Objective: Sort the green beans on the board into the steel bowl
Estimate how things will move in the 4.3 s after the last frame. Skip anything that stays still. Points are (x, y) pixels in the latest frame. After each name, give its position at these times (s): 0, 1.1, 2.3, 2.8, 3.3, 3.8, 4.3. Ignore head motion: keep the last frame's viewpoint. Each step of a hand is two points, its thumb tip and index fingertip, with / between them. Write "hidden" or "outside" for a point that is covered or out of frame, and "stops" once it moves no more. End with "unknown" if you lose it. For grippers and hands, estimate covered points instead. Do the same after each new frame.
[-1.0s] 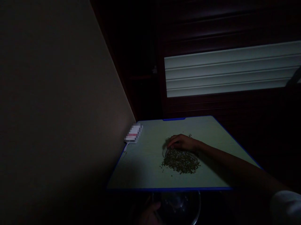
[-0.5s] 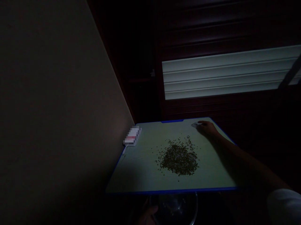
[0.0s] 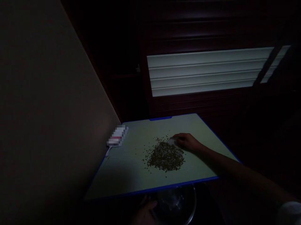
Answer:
steel bowl: (173, 203) (186, 202) (174, 200) (175, 202) (176, 201) stops
small clear plastic scraper: (172, 141) (185, 153) (197, 148) (206, 151) (193, 165) (180, 178) (206, 157)
left hand: (155, 201)/(155, 192) (169, 199)/(168, 181) (158, 185)/(161, 184) (159, 187)/(162, 186) (159, 186)/(164, 184) stops
right hand: (177, 141)/(174, 138) (191, 154)/(188, 149) (202, 150)/(200, 146) (214, 155)/(211, 150) (202, 169)/(197, 163) (190, 183)/(183, 176) (215, 161)/(211, 155)

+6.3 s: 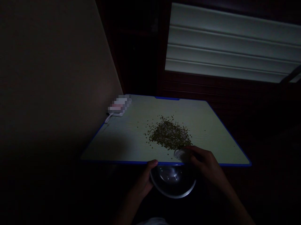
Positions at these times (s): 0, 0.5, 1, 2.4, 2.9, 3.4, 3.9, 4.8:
small clear plastic scraper: (180, 154) (169, 148) (168, 156) (196, 146) (198, 143) (196, 147) (194, 148) (192, 148)
right hand: (189, 157)/(182, 149) (179, 150)/(171, 142) (179, 156)/(170, 150) (209, 148)/(203, 142) (210, 147)/(205, 141) (208, 151)/(202, 144) (206, 152)/(200, 146) (203, 151)/(196, 144)

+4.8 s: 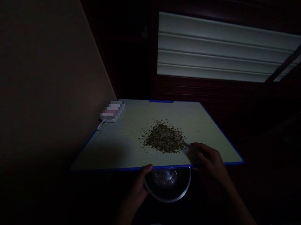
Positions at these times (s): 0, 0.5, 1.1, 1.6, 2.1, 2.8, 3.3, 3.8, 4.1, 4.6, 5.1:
small clear plastic scraper: (187, 150) (181, 151) (179, 159) (179, 152) (176, 155) (167, 159) (178, 151) (172, 156) (169, 154) (169, 153) (166, 153)
right hand: (197, 152)/(191, 146) (191, 152)/(185, 146) (190, 160)/(183, 154) (190, 154)/(184, 146) (186, 156)/(179, 150) (176, 158)/(168, 153) (187, 153)/(181, 146) (182, 158)/(175, 151) (180, 155)/(173, 148) (179, 153)/(172, 147) (177, 154)/(170, 147)

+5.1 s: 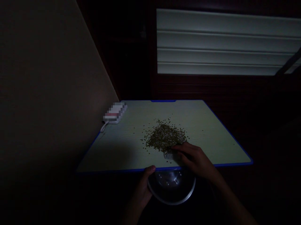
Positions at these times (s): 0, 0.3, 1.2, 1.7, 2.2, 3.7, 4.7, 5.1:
small clear plastic scraper: (169, 154) (170, 159) (169, 158) (180, 148) (178, 152) (194, 146) (194, 153) (190, 156)
right hand: (180, 155)/(172, 148) (181, 159)/(172, 153) (180, 159)/(171, 152) (189, 151)/(182, 145) (187, 154)/(180, 148) (205, 148)/(202, 143) (204, 153)/(200, 150) (201, 155)/(197, 154)

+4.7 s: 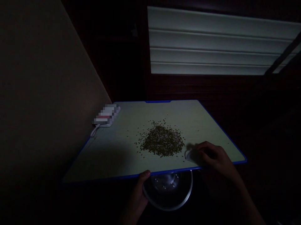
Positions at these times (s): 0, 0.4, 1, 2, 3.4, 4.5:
small clear plastic scraper: (190, 154) (186, 158) (171, 162) (187, 151) (183, 151) (192, 139)
right hand: (200, 154)/(196, 151) (197, 156)/(193, 155) (183, 157)/(178, 156) (196, 148)/(192, 147) (193, 147)/(188, 146) (202, 142)/(199, 137)

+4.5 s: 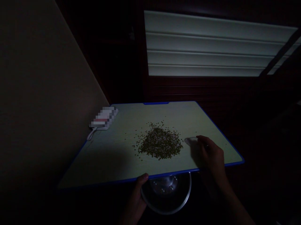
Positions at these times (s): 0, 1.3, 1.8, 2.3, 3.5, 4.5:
small clear plastic scraper: (190, 141) (186, 158) (194, 151) (185, 159) (172, 162) (186, 142)
right hand: (200, 144)/(197, 138) (197, 160)/(192, 156) (204, 152)/(200, 148) (195, 158)/(190, 156) (185, 159)/(178, 158) (196, 144)/(193, 139)

